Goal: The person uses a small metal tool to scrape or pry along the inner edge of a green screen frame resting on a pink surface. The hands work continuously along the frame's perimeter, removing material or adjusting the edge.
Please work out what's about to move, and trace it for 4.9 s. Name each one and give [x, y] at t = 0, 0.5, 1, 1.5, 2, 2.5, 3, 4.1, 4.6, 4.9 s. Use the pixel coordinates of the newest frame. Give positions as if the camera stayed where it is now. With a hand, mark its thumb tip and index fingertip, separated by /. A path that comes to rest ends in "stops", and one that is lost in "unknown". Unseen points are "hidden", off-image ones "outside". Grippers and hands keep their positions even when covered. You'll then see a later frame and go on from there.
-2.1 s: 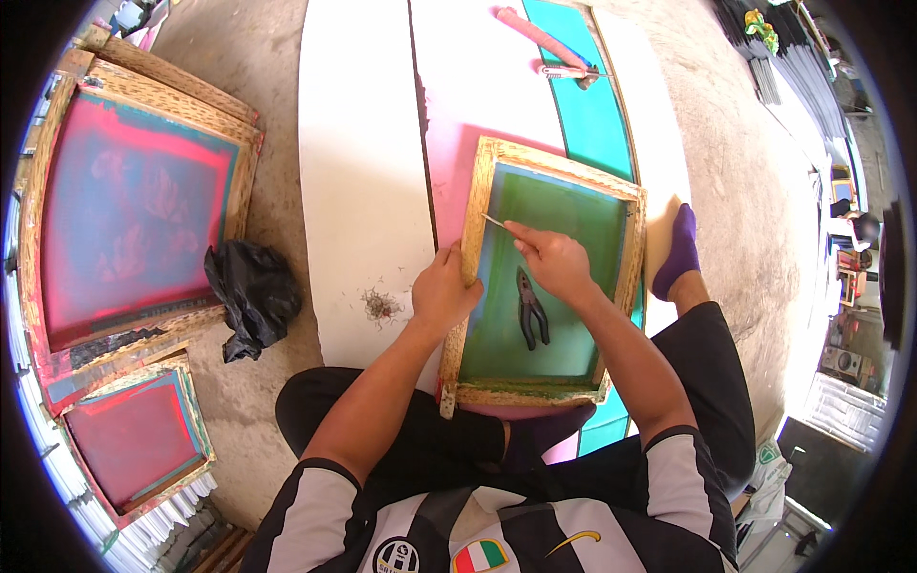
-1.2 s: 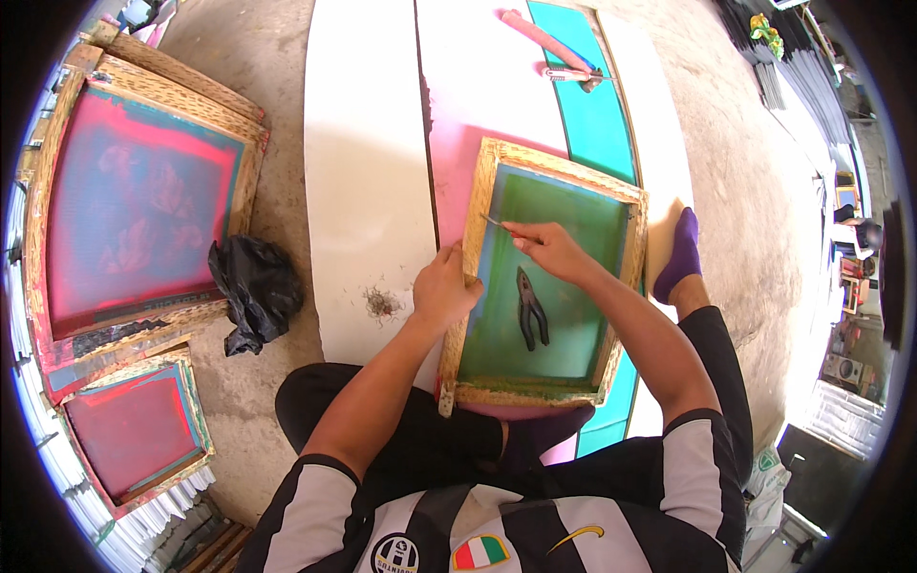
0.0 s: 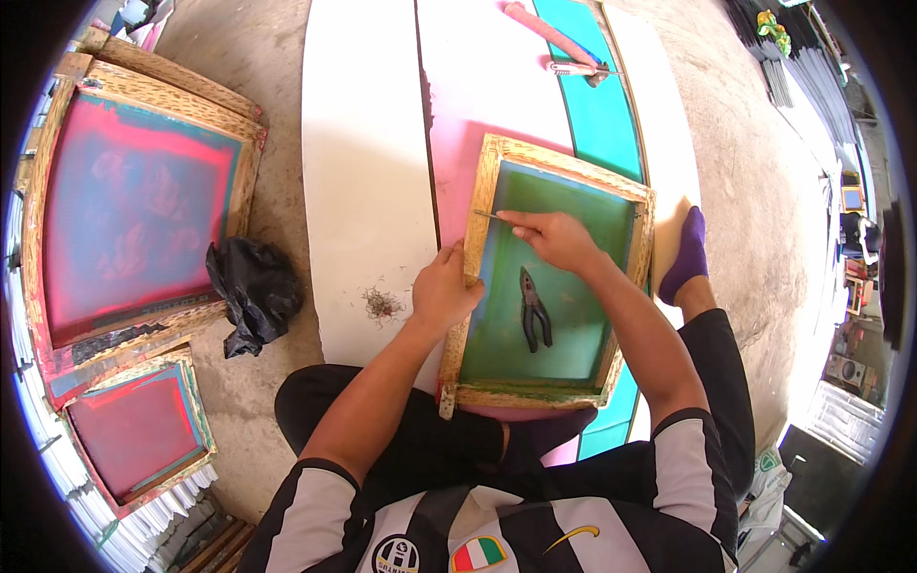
small metal screwdriver: [491, 215] [500, 230] [499, 231] [498, 228] [492, 225] [501, 232] stops
right hand: [518, 230]/[505, 212] [524, 254]/[512, 231] [522, 258]/[513, 234] [516, 260]/[510, 236] [509, 249]/[503, 225] [525, 261]/[513, 233] [519, 261]/[506, 233] [521, 261]/[512, 233] stops

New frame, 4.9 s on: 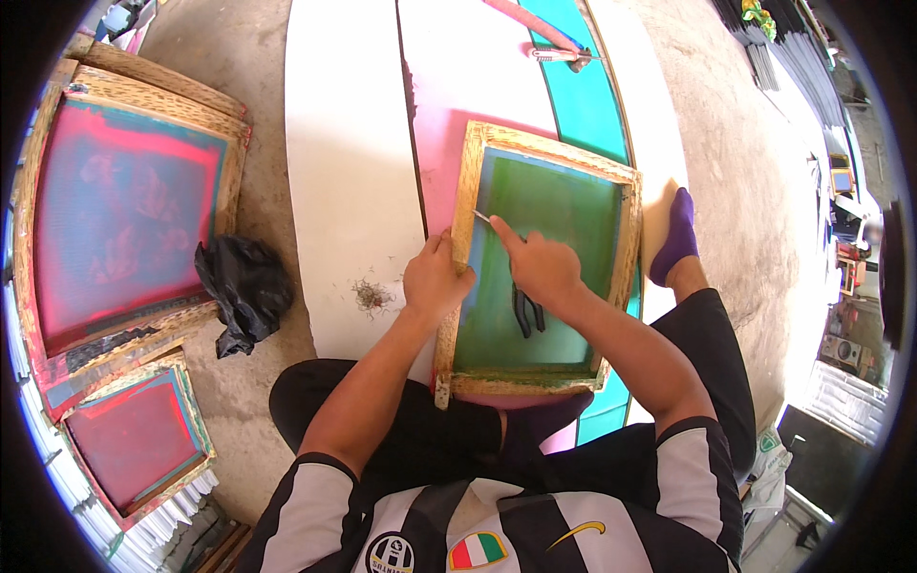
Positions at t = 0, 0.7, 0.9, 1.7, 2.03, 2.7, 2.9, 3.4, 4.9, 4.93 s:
small metal screwdriver: [486, 219] [483, 214] [489, 223] [487, 216] [483, 215] [482, 217] [489, 216] [486, 217] [482, 200] [481, 199]
right hand: [513, 249]/[494, 222] [507, 236]/[498, 214] [505, 231]/[492, 217] [511, 241]/[499, 214] [509, 241]/[494, 215] [505, 241]/[494, 217] [509, 237]/[496, 212] [499, 237]/[493, 211] [506, 224]/[498, 208] [507, 225]/[499, 210]

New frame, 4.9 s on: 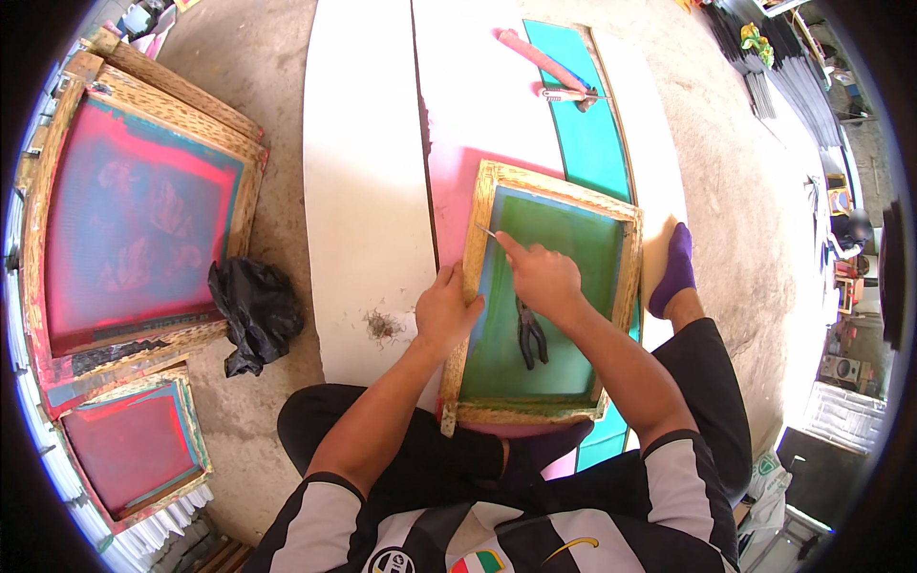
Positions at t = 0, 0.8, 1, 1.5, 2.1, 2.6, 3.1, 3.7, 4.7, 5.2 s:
right hand: [516, 261]/[509, 246] [503, 244]/[494, 237] [509, 247]/[500, 229] [511, 252]/[502, 231] [510, 250]/[502, 229] [511, 252]/[499, 228] [505, 248]/[495, 227] [511, 247]/[501, 226] [511, 242]/[494, 222] [511, 238]/[495, 224]

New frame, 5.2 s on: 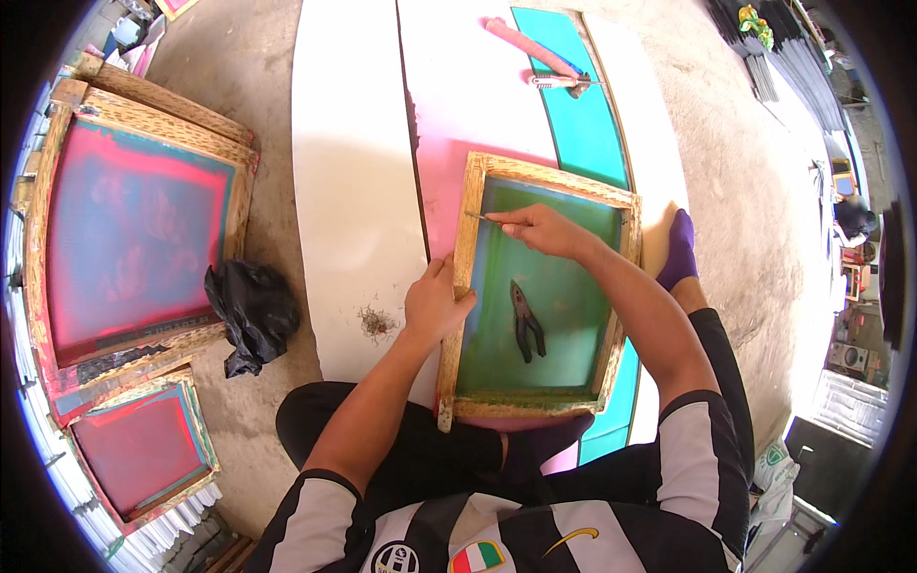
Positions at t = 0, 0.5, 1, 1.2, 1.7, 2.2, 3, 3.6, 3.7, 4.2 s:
small metal screwdriver: [483, 216] [486, 218] [487, 225] [491, 224] [495, 226] [487, 229] [487, 225] [489, 226] [476, 220] [495, 233]
right hand: [507, 230]/[490, 215] [505, 224]/[492, 216] [510, 242]/[499, 221] [511, 245]/[501, 225] [504, 245]/[495, 215] [501, 239]/[490, 228] [513, 252]/[499, 228] [502, 241]/[487, 220] [494, 240]/[483, 220] [515, 255]/[504, 231]

